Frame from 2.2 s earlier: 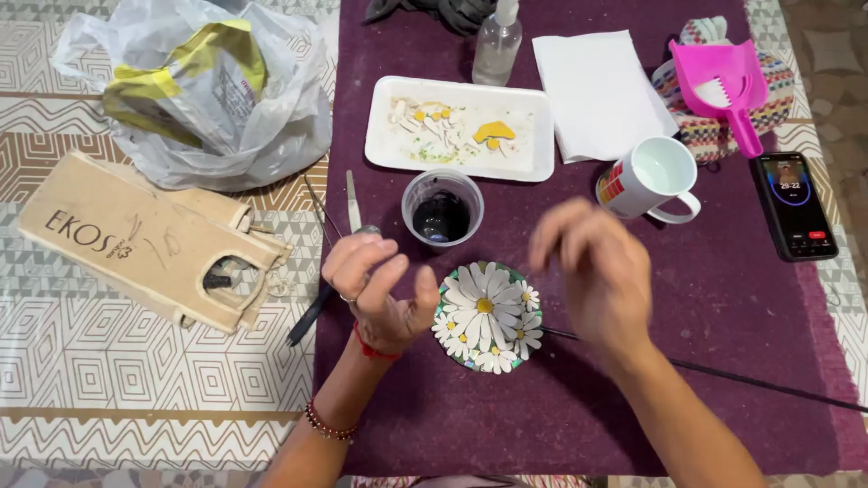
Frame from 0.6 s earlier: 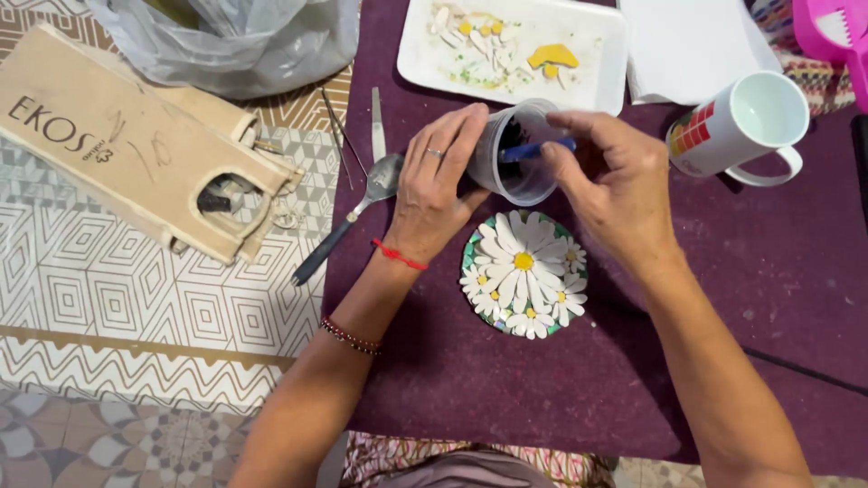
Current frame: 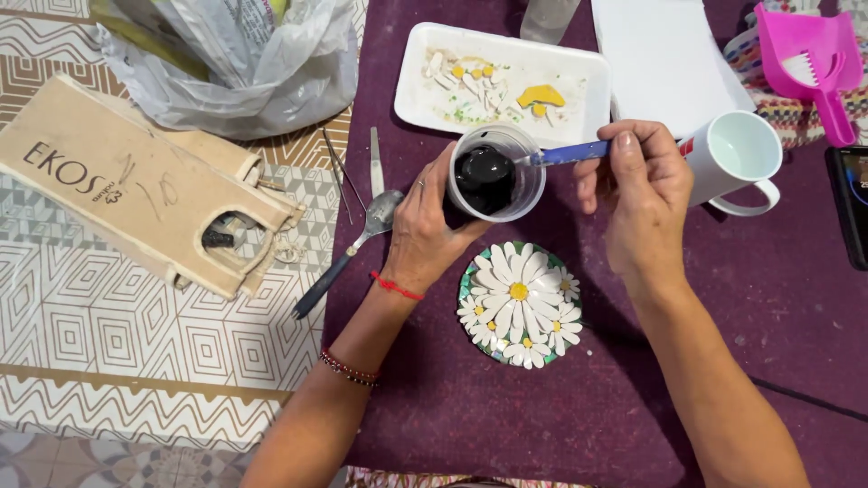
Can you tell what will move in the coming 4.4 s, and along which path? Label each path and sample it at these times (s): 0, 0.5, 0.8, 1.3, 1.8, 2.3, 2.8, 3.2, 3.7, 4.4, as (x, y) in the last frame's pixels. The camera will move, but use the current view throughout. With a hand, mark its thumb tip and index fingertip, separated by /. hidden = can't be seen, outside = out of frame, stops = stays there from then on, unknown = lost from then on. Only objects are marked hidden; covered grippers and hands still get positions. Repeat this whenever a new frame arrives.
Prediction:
clear plastic cup of black paste: (492, 175) (468, 154) (464, 153) (480, 158) (470, 150) stops
blue-handled palette knife: (553, 156) (574, 144) (584, 140) (617, 137) (653, 260) (645, 303) (634, 309) (631, 309) (630, 311) (623, 318)
left hand: (497, 212)/(455, 149) (489, 198)/(425, 144) (487, 196)/(421, 145) (499, 212)/(434, 138) (489, 204)/(415, 133) (487, 203)/(413, 140) stops
right hand: (627, 134)/(605, 135) (661, 118)/(640, 122) (676, 108)/(653, 118) (692, 112)/(669, 123) (737, 250)/(711, 252) (714, 328)/(707, 315) (700, 342)/(688, 326) (691, 341)/(680, 327) (693, 348)/(683, 334) (684, 346)/(671, 348)

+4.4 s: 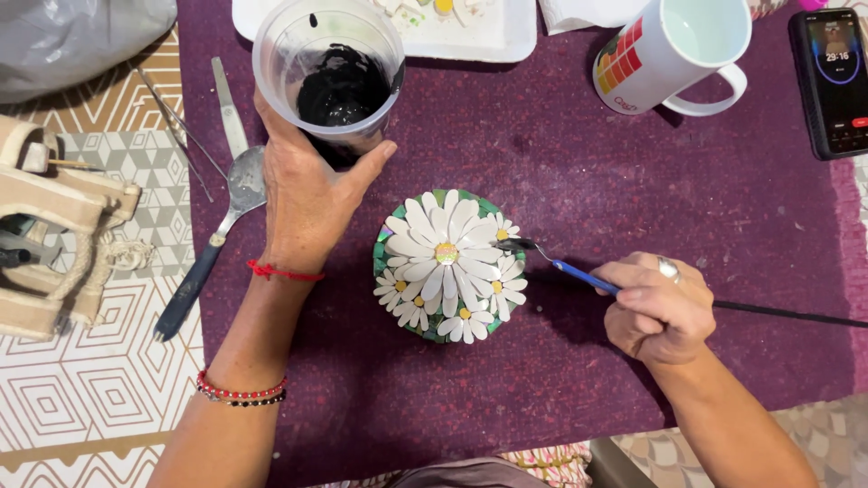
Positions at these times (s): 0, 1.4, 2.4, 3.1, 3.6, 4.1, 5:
blue-handled palette knife: (572, 271) (581, 256) (573, 270) (572, 265) (571, 264) (573, 272) (590, 268)
right hand: (644, 298)/(630, 299) (653, 296)/(642, 274) (644, 313)/(634, 291) (636, 305)/(625, 287) (638, 306)/(632, 284) (646, 312)/(633, 292) (665, 289)/(653, 259)

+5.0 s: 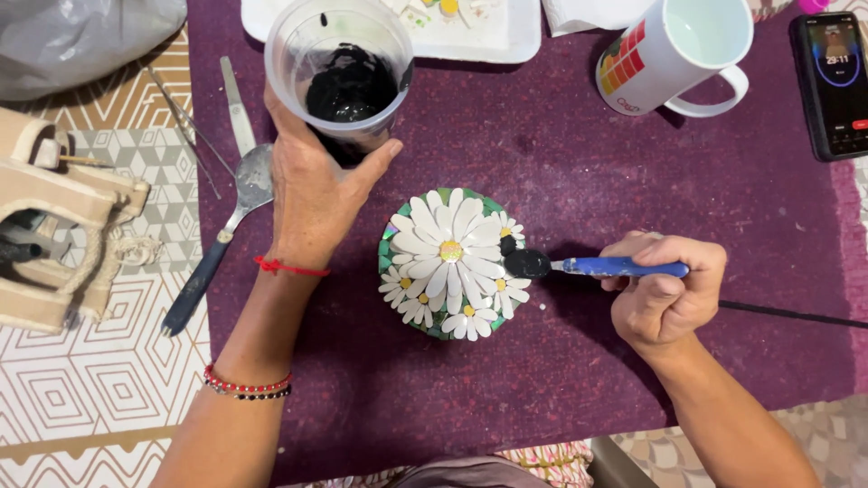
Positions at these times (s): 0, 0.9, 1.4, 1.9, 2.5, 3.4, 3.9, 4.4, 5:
blue-handled palette knife: (591, 266) (587, 262) (588, 263) (592, 260) (593, 251) (598, 232) (590, 235) (583, 236) (581, 239)
right hand: (666, 285)/(654, 256) (655, 279)/(646, 255) (663, 272)/(647, 251) (675, 269)/(652, 250) (673, 254)/(653, 237) (672, 234)/(659, 224) (655, 259)/(648, 238) (647, 261)/(637, 238) (641, 270)/(628, 249)

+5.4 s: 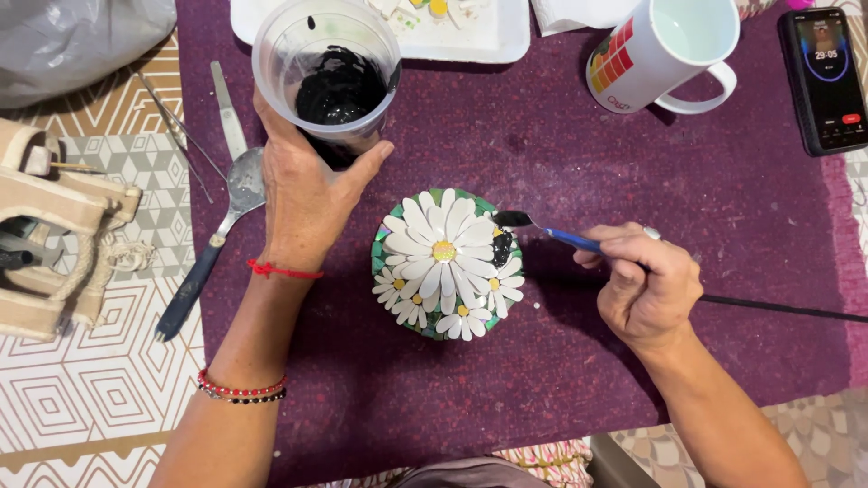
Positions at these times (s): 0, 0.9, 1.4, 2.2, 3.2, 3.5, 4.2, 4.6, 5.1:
blue-handled palette knife: (570, 237) (579, 243) (577, 250) (567, 273) (568, 282) (567, 285) (568, 281) (570, 276) (580, 257)
right hand: (631, 271)/(620, 249) (641, 274)/(632, 254) (654, 283)/(635, 261) (646, 310)/(623, 287) (648, 285)/(629, 307) (641, 284)/(621, 309) (656, 312)/(629, 304) (661, 312)/(637, 291) (677, 260)/(653, 248)

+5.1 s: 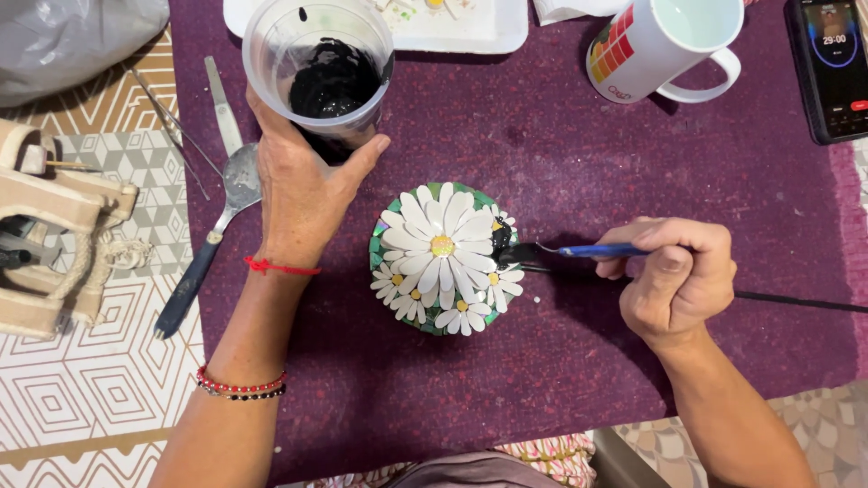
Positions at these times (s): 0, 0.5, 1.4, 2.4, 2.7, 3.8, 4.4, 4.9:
blue-handled palette knife: (578, 251) (572, 250) (569, 263) (578, 242) (577, 243) (591, 233) (592, 229) (585, 237)
right hand: (676, 253)/(652, 240) (655, 256)/(637, 241) (653, 269)/(632, 257) (662, 231)/(643, 226) (659, 229)/(640, 227) (668, 222)/(648, 215) (673, 215)/(649, 213) (660, 226)/(638, 218)

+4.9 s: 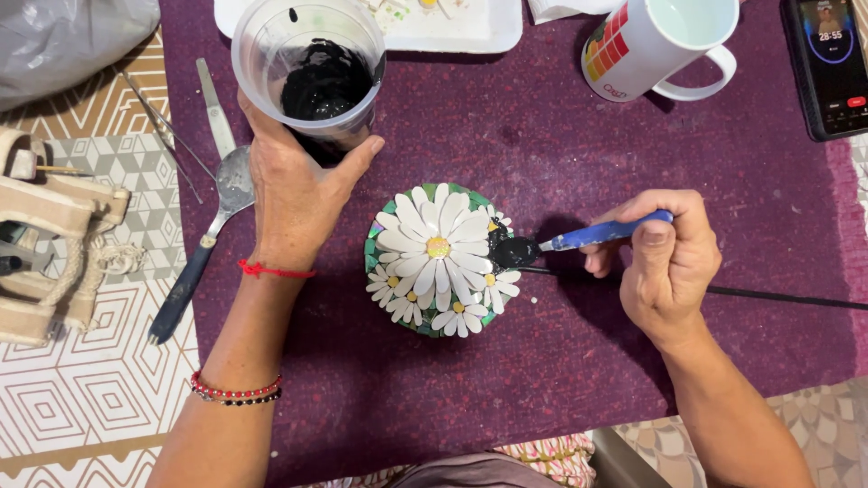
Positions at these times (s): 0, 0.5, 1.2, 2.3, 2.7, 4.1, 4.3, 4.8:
clear plastic cup of black paste: (312, 72) (314, 73) (312, 73) (412, 179) (402, 152) (355, 79) stops
blue-handled palette knife: (580, 237) (579, 248) (580, 259) (423, 189) (449, 190) (592, 259) (581, 259) (578, 262)
left hand: (379, 142)/(248, 78) (381, 143)/(244, 69) (378, 141)/(251, 69) (357, 138)/(377, 93) (365, 138)/(356, 82) (400, 156)/(288, 65) stops
right hand: (655, 225)/(633, 218) (655, 244)/(633, 230) (654, 256)/(636, 241) (449, 216)/(437, 193) (510, 201)/(481, 188) (704, 214)/(645, 227) (681, 221)/(626, 229) (680, 230)/(630, 231)

